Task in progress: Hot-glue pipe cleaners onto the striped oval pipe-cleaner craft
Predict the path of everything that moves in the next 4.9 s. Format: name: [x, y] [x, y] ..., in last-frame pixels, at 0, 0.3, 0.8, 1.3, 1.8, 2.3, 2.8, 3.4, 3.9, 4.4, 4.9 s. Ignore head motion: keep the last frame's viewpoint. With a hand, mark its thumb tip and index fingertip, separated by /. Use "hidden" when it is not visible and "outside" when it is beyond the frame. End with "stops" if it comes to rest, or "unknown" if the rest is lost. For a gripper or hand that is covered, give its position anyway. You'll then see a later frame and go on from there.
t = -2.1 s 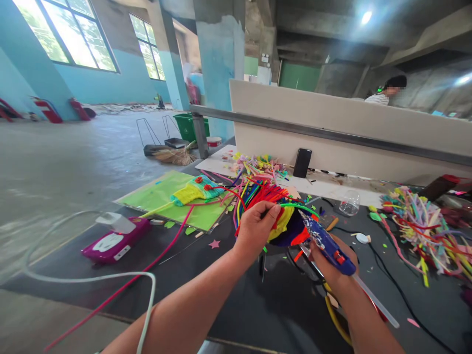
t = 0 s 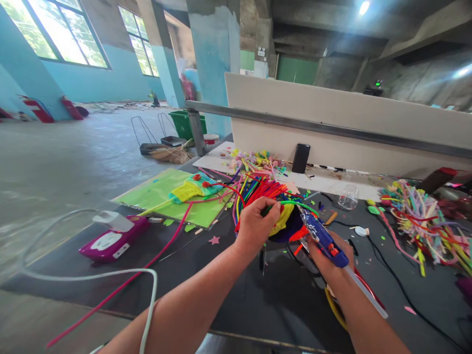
blue hot glue gun: [323, 239] [322, 240] [318, 245] [324, 240] [333, 243] [358, 231] [335, 242] [336, 242] [336, 238] stops
striped oval pipe-cleaner craft with green trim: [286, 224] [286, 225] [286, 227] [287, 223] [288, 224] [283, 249] [286, 268] [285, 266] [282, 258] stops
left hand: [278, 204]/[278, 211] [280, 206]/[281, 213] [282, 210]/[282, 216] [278, 205]/[278, 211] [281, 208]/[281, 213] [278, 212]/[272, 216] [289, 231]/[283, 234] [288, 230]/[282, 232] [283, 223]/[278, 225] stops
right hand: [311, 238]/[310, 243] [311, 239]/[312, 251] [307, 242]/[304, 247] [311, 238]/[311, 245] [309, 241]/[313, 253] [349, 250]/[348, 258] [331, 265]/[330, 271] [328, 265]/[329, 269] [335, 262]/[326, 258] [326, 263]/[322, 251] [324, 257]/[329, 258]

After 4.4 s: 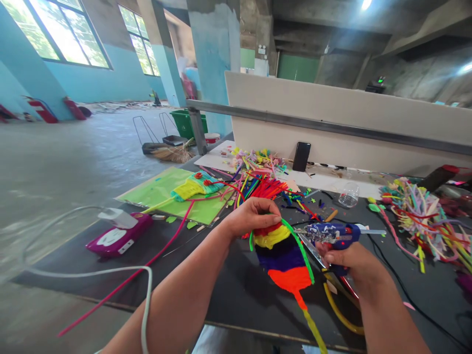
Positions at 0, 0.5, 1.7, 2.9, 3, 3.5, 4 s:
blue hot glue gun: [334, 235] [335, 233] [334, 237] [334, 238] [333, 238] [344, 226] [333, 241]
striped oval pipe-cleaner craft with green trim: [281, 253] [281, 254] [281, 258] [279, 265] [280, 262] [277, 225] [285, 229]
left hand: [281, 220]/[277, 223] [283, 222]/[278, 224] [282, 222]/[277, 225] [283, 229]/[279, 232] [284, 227]/[279, 229] [269, 196]/[265, 200] [278, 202]/[276, 206]
right hand: [325, 258]/[321, 247] [322, 252]/[328, 254] [324, 258]/[326, 255] [324, 258]/[331, 259] [323, 257]/[328, 258] [324, 241]/[323, 235] [315, 238]/[320, 244]

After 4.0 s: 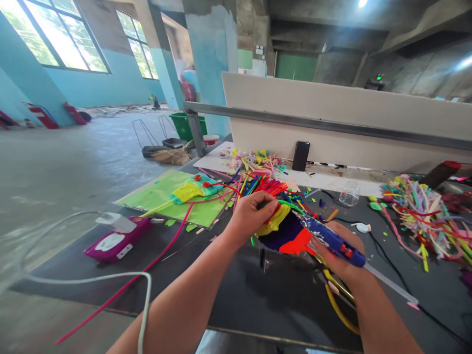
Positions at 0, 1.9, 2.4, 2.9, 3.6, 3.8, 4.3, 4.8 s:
blue hot glue gun: [333, 242] [337, 238] [330, 233] [324, 229] [312, 229] [312, 229] [318, 228] [314, 228]
striped oval pipe-cleaner craft with green trim: [285, 230] [289, 221] [289, 223] [287, 225] stops
right hand: [315, 239]/[321, 245] [319, 232]/[323, 223] unknown

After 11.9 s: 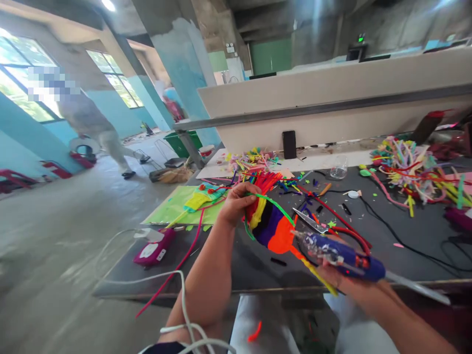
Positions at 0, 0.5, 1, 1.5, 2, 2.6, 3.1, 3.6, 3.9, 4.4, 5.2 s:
blue hot glue gun: [343, 258] [319, 272] [305, 271] [320, 259] [324, 251] [324, 252] [318, 252] [319, 251] [319, 250] [321, 247] [323, 243]
striped oval pipe-cleaner craft with green trim: [269, 224] [272, 226] [275, 228] [273, 221] [275, 216] [276, 215] [276, 215] [276, 214] [276, 214] [278, 213] [279, 210]
left hand: [257, 199]/[254, 194] [262, 202]/[262, 198] [267, 204]/[267, 201] [263, 198]/[263, 196] [258, 190]/[259, 191] [260, 188]/[258, 192] [260, 186]/[258, 191] [262, 187]/[256, 193] [261, 188]/[257, 192] [262, 188]/[260, 188] [263, 190]/[263, 191]
right hand: [320, 261]/[319, 258] [312, 276]/[307, 275] [304, 271]/[300, 264] [316, 261]/[307, 245] [314, 251]/[309, 236] [314, 249]/[309, 237] [312, 251]/[307, 240] [315, 252]/[307, 235] [316, 251]/[306, 234] unknown

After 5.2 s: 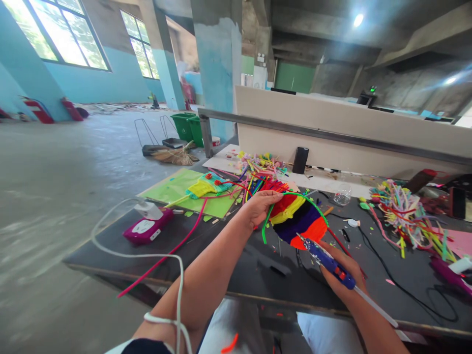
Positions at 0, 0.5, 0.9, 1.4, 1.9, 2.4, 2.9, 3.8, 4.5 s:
blue hot glue gun: [329, 263] [331, 263] [347, 255] [331, 237] [329, 236] [318, 233] [315, 235] [332, 243] [352, 240]
left hand: [286, 197]/[283, 198] [288, 197]/[285, 199] [291, 197]/[287, 198] [294, 200]/[290, 200] [295, 201]/[291, 201] [294, 201]/[291, 202] [295, 202]/[292, 202] [295, 203]/[293, 205] [291, 198]/[287, 200]
right hand: [322, 263]/[318, 247] [325, 262]/[321, 249] [338, 253]/[343, 241] [316, 233]/[322, 237] [315, 233]/[319, 238] [309, 232]/[311, 239] [309, 233]/[311, 240] [323, 240]/[326, 248] [329, 241]/[334, 245]

